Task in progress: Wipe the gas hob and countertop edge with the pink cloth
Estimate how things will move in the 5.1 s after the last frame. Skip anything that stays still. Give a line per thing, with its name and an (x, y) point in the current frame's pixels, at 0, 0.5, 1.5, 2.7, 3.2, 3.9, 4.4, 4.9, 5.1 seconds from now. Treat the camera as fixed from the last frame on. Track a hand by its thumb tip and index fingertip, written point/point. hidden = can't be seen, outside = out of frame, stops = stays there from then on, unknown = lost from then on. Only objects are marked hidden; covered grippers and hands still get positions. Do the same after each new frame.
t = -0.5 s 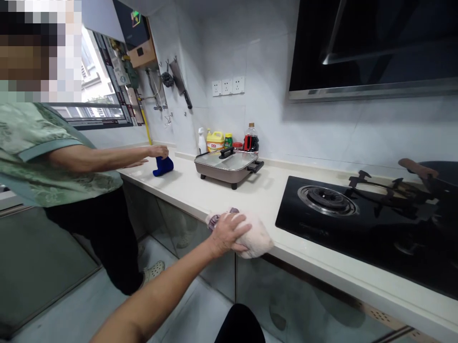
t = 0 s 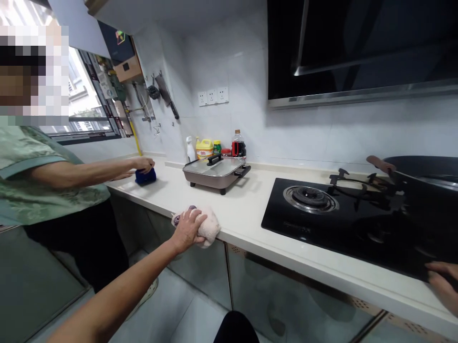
pink cloth with purple stripe: (198, 227) (290, 258) (295, 260) (335, 274) (286, 254) (423, 312) (300, 256) (387, 284) (438, 301)
left hand: (206, 238)/(207, 218) (303, 282)/(304, 252) (310, 285)/(313, 252) (282, 233)/(282, 223) (277, 225)/(278, 221) stops

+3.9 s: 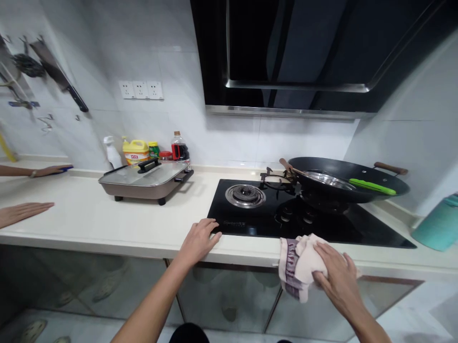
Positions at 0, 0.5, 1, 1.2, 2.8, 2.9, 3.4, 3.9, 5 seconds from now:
pink cloth with purple stripe: (309, 265) (238, 253) (292, 253) (316, 254) (345, 250) (319, 250) (241, 242) (239, 229) (231, 244)
right hand: (318, 268)/(314, 249) (232, 239)/(235, 222) (296, 238)/(293, 226) (324, 235)/(320, 227) (341, 245)/(346, 238) (316, 245)/(319, 238) (234, 230)/(237, 216) (228, 217)/(233, 208) (221, 242)/(222, 227)

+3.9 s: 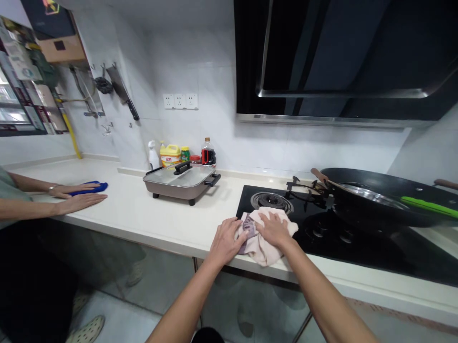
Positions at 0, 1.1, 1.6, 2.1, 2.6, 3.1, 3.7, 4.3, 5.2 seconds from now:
pink cloth with purple stripe: (266, 236) (259, 250) (307, 265) (266, 253) (251, 247) (251, 247) (234, 227) (201, 240) (234, 252)
left hand: (245, 232)/(244, 222) (243, 229)/(244, 226) (244, 233)/(243, 227) (245, 231)/(244, 228) (241, 232)/(240, 221) (279, 253)/(271, 233) (252, 219)/(243, 210) (221, 229)/(214, 220) (247, 278)/(243, 252)
right hand: (256, 223)/(259, 213) (249, 247)/(249, 232) (310, 256)/(310, 243) (258, 244)/(261, 230) (276, 241)/(270, 230) (325, 271)/(320, 260) (326, 274)/(321, 263) (325, 274)/(320, 263) (330, 276)/(325, 265)

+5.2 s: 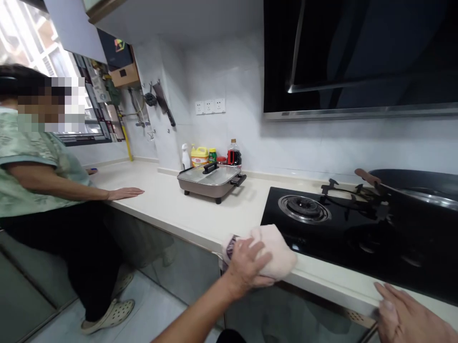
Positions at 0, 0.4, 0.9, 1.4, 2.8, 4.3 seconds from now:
pink cloth with purple stripe: (260, 253) (208, 233) (245, 251) (308, 278) (338, 284) hidden
left hand: (275, 283)/(270, 254) (209, 247)/(211, 227) (249, 268)/(251, 244) (304, 297)/(311, 273) (343, 307)/(347, 283) (278, 239)/(273, 233)
right hand: (387, 302)/(378, 287) (386, 299)/(379, 284) (383, 297)/(377, 282) (384, 300)/(379, 283) (357, 313)/(356, 286) unknown

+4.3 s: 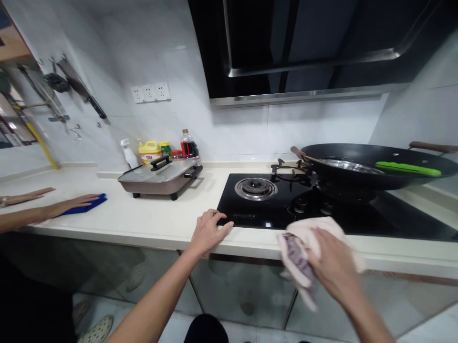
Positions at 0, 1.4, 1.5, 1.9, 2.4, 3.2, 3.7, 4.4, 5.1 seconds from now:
pink cloth with purple stripe: hidden (341, 211) (342, 211) (310, 197) (279, 199) (243, 223) (253, 221) (273, 221) (247, 234)
left hand: (230, 224)/(227, 219) (228, 223)/(226, 219) (228, 223)/(226, 219) (228, 224)/(226, 220) (225, 220)/(224, 215) (215, 214)/(218, 211) (216, 212)/(219, 214) stops

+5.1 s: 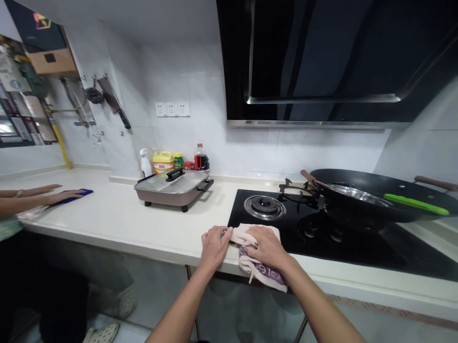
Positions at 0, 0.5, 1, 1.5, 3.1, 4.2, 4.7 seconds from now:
pink cloth with purple stripe: (259, 253) (328, 270) (336, 268) (330, 269) (376, 256) (340, 227) (324, 222)
left hand: (229, 228)/(231, 231) (231, 229)/(232, 233) (234, 230)/(233, 234) (235, 231)/(234, 235) (237, 233)/(234, 236) stops
right hand: (249, 247)/(245, 236) (310, 249)/(308, 240) (318, 249)/(324, 240) (312, 218)/(315, 228) (374, 237)/(382, 236) (343, 223)/(344, 218) (326, 214)/(330, 216)

